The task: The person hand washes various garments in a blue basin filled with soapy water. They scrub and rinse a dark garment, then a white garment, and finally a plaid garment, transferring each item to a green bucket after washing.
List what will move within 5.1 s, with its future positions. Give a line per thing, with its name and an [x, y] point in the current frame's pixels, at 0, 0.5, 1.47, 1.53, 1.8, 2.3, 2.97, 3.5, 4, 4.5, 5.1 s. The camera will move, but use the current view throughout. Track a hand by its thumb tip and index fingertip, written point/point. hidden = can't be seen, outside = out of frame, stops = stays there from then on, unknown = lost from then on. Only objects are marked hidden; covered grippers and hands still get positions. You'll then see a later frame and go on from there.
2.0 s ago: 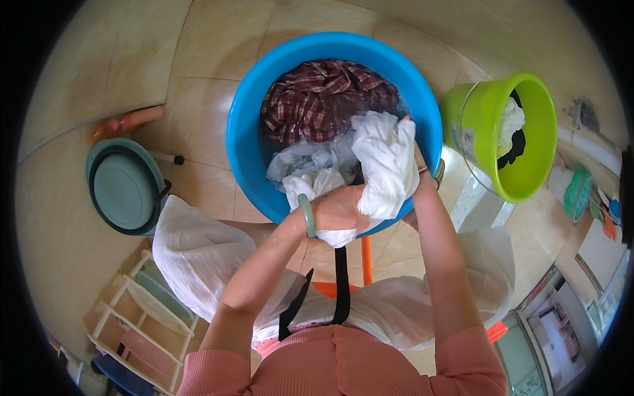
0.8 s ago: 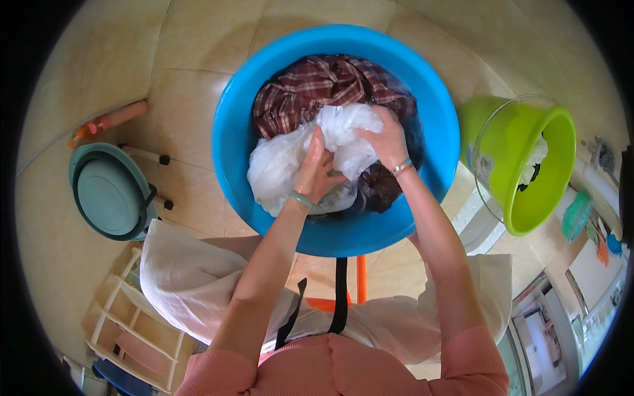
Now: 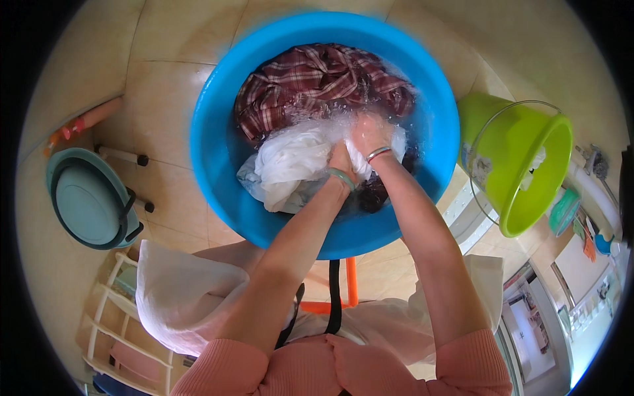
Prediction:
left hand: [346, 131]/[357, 129] [340, 135]/[357, 135] [350, 142]/[359, 137] [354, 142]/[362, 139] [343, 133]/[358, 131] [345, 134]/[362, 136] [351, 155]/[351, 148] [343, 135]/[358, 131] [341, 131]/[360, 130] [338, 136]/[356, 137] [343, 140]/[356, 142]
right hand: [350, 119]/[354, 122] [345, 129]/[350, 132] [335, 169]/[342, 171] [333, 168]/[339, 172] [342, 117]/[350, 124] [338, 158]/[342, 159] [335, 158]/[339, 163] [332, 168]/[339, 174] [352, 119]/[353, 116] [340, 133]/[343, 137] [336, 147]/[342, 151]

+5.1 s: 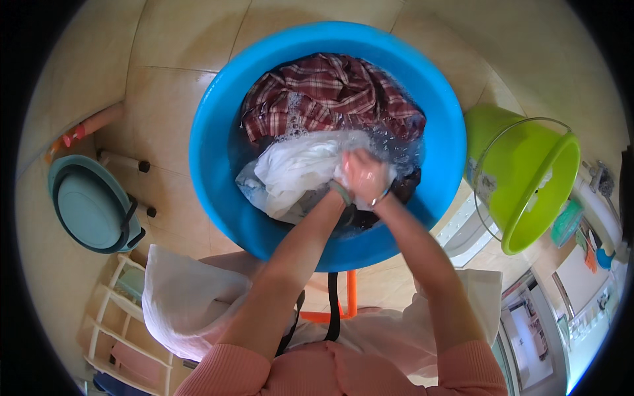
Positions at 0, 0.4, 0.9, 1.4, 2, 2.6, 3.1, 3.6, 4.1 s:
white garment: [309, 166] [308, 164] [312, 162] [307, 163] [327, 169] [320, 185] [317, 155] [325, 156] [336, 167]
left hand: [354, 150]/[367, 152] [351, 146]/[368, 149] [351, 144]/[365, 149] [354, 154]/[364, 155] [392, 205]/[387, 190] [315, 221]/[321, 212] [339, 156]/[343, 130] [328, 152]/[330, 134] [330, 208]/[351, 202]
right hand: [348, 157]/[353, 162] [348, 150]/[355, 154] [357, 129]/[362, 132] [348, 147]/[354, 152] [370, 167]/[387, 145] [350, 206]/[332, 181] [345, 157]/[368, 129] [353, 146]/[373, 126] [364, 194]/[386, 172]

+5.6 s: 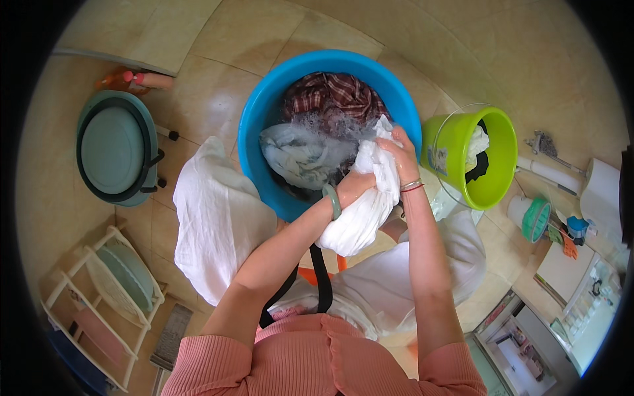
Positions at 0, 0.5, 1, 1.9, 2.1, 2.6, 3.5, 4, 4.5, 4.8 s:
white garment: [369, 193] [371, 189] [373, 183] [379, 194] [375, 190] [378, 186] [373, 187] [371, 183] [373, 147] [366, 128]
left hand: [382, 174]/[388, 170] [386, 191]/[365, 143] [389, 176]/[383, 154] [407, 202]/[389, 158] [398, 196]/[389, 171] [401, 176]/[403, 177] [400, 194]/[390, 168] [385, 167]/[388, 168] [352, 119]/[384, 118] [385, 141]/[391, 130]
right hand: [379, 142]/[386, 138] [385, 140]/[383, 115] [417, 125]/[387, 113] [393, 133]/[386, 130] [382, 131]/[381, 139] [431, 115]/[392, 109] [386, 124]/[381, 142] [381, 133]/[384, 116] [376, 214]/[408, 158] [433, 148]/[422, 130]

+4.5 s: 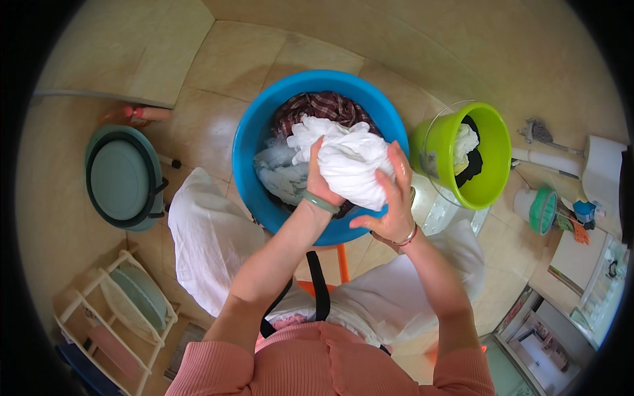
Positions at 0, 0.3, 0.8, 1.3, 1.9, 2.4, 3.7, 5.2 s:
white garment: [347, 160] [340, 143] [362, 126] [416, 191] [398, 256] [392, 261] [404, 163] [480, 159]
left hand: [328, 136]/[359, 131] [358, 153]/[366, 142] [381, 172]/[365, 145] [395, 216]/[394, 170] [365, 247]/[384, 241] [362, 255]/[381, 253] [382, 121]/[382, 112] [298, 200]/[308, 180]
right hand: [353, 224]/[377, 167] [408, 153]/[399, 137] [402, 148]/[373, 137] [399, 174]/[386, 154] [334, 185]/[325, 183] [321, 185]/[324, 201] [453, 162]/[429, 149] [387, 166]/[383, 160]

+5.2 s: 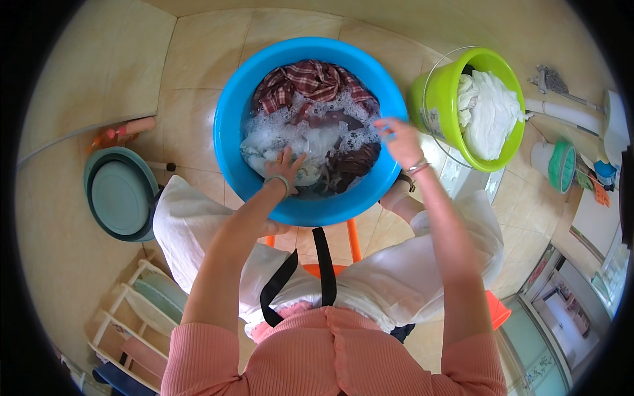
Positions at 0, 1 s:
left hand: [295, 180]/[302, 157] [265, 180]/[275, 168]
right hand: [382, 132]/[377, 124] [347, 169]/[341, 163]

